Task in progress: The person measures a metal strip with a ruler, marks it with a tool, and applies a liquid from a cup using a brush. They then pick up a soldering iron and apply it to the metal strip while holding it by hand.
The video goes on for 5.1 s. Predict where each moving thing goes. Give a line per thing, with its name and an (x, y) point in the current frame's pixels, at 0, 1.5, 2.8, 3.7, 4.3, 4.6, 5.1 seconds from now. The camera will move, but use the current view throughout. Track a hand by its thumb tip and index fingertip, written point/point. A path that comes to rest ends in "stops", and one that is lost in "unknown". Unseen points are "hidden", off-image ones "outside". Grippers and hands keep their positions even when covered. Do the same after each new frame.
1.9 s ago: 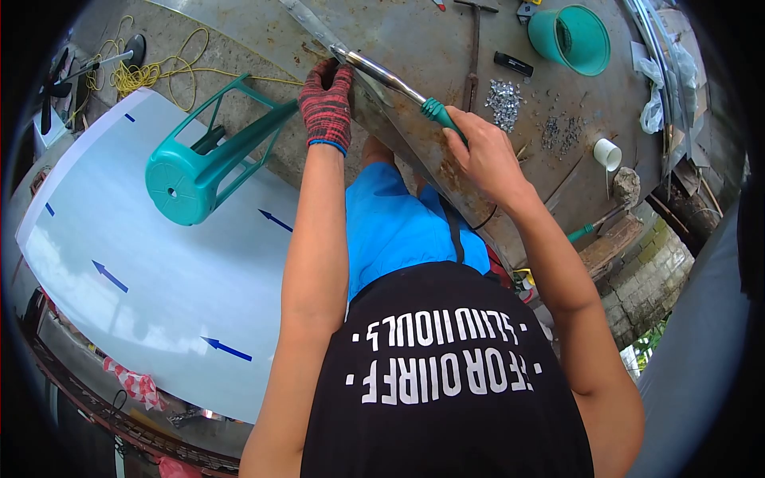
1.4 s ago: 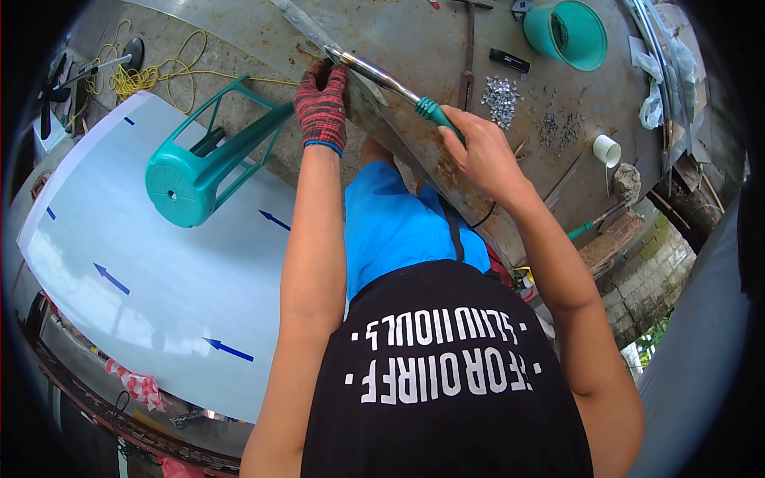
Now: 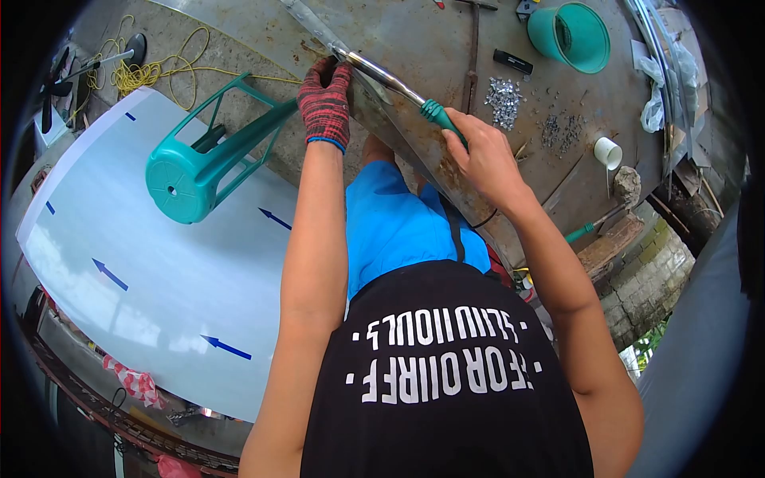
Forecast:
green-handled soldering iron: (414, 97) (414, 98) (421, 99) (603, 220) (602, 215) (597, 207) (589, 210)
long folded metal strip: (372, 100) (372, 101) (371, 101) (375, 116) (371, 106) (365, 99) (371, 100)
right hand: (449, 133)/(448, 112) (449, 135)/(447, 114) (458, 134)/(453, 115) (580, 239)/(581, 236) (585, 222)/(584, 225) (577, 211)/(577, 217) (572, 192)/(580, 185)

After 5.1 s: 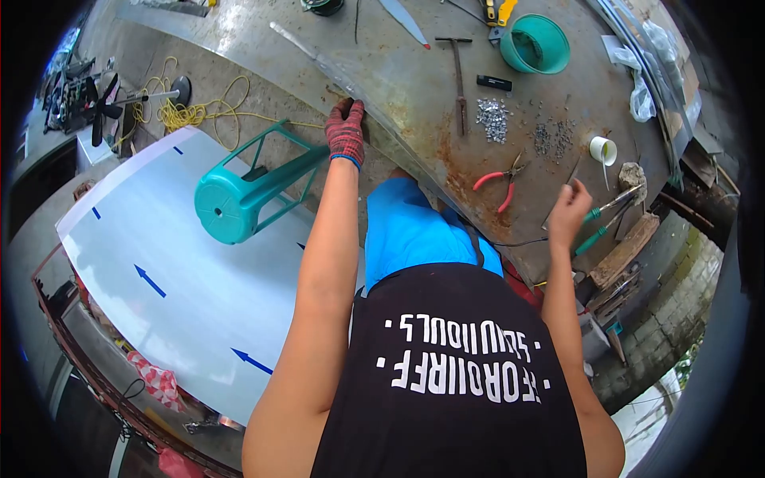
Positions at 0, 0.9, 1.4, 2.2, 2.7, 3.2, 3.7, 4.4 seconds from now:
long folded metal strip: (382, 129) (373, 126) (373, 117) (358, 105) (347, 107) stops
left hand: (360, 100)/(353, 97) (360, 135)/(356, 131) (329, 111)/(315, 94) (343, 87)/(349, 81) (343, 89)/(344, 86) (344, 86)/(345, 84) (345, 87)/(347, 85) (342, 84)/(342, 79)
right hand: (567, 187)/(575, 180) (419, 175)/(411, 146) (420, 169)/(410, 142) (380, 130)/(372, 107) (371, 123)/(365, 107) stops

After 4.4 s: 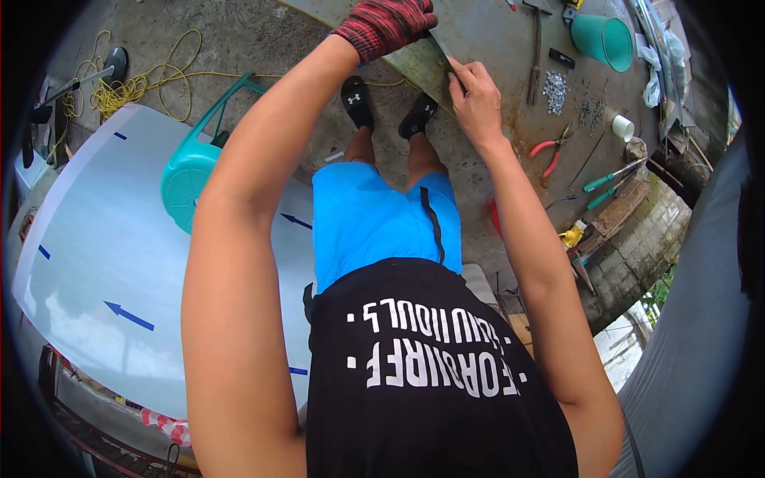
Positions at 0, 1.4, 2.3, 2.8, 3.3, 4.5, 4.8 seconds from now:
long folded metal strip: (424, 54) (431, 61) (456, 95) (454, 92) (465, 98) (464, 114) (461, 109)
left hand: (425, 26)/(422, 20) (404, 29)/(396, 15) (456, 67)/(445, 67) (454, 64)/(441, 65) (455, 64)/(439, 66) (447, 61)/(431, 61) (443, 61)/(428, 62)
right hand: (453, 78)/(447, 59) (456, 77)/(448, 57) (461, 87)/(456, 75) (460, 88)/(454, 70) (524, 91)/(520, 70) (591, 126)/(593, 119) (597, 134)/(597, 129)

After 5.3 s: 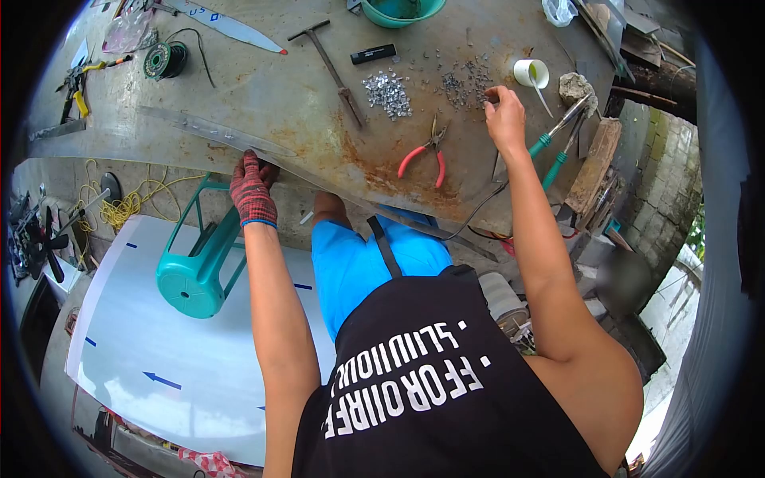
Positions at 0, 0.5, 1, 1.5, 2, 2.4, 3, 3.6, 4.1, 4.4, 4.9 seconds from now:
long folded metal strip: (296, 174) (298, 175) (298, 174) (297, 173) (295, 173) (290, 169) (282, 166) (285, 163) (283, 167) (284, 166) (295, 169)
right hand: (488, 103)/(490, 94) (485, 108)/(488, 99) (481, 100)/(483, 90) (477, 101)/(481, 92) (479, 99)/(481, 95) (457, 87)/(459, 83) (243, 139)/(241, 133) (243, 135)/(239, 131) (248, 136)/(240, 135) (254, 133)/(245, 134) (445, 116)/(443, 111)

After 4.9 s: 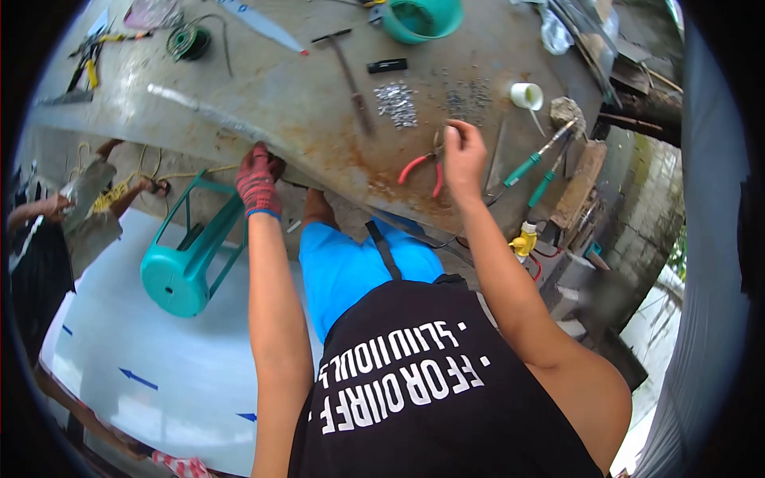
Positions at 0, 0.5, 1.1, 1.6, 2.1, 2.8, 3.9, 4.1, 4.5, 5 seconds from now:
small thin brush: (535, 121) (535, 117) (550, 111) (524, 98) (270, 114) (254, 115) stops
right hand: (450, 128)/(448, 124) (531, 117)/(537, 121) (549, 109)/(550, 108) (541, 107)/(539, 98) (276, 111)/(272, 104) (253, 112)/(252, 104) (258, 108)/(256, 101) stops

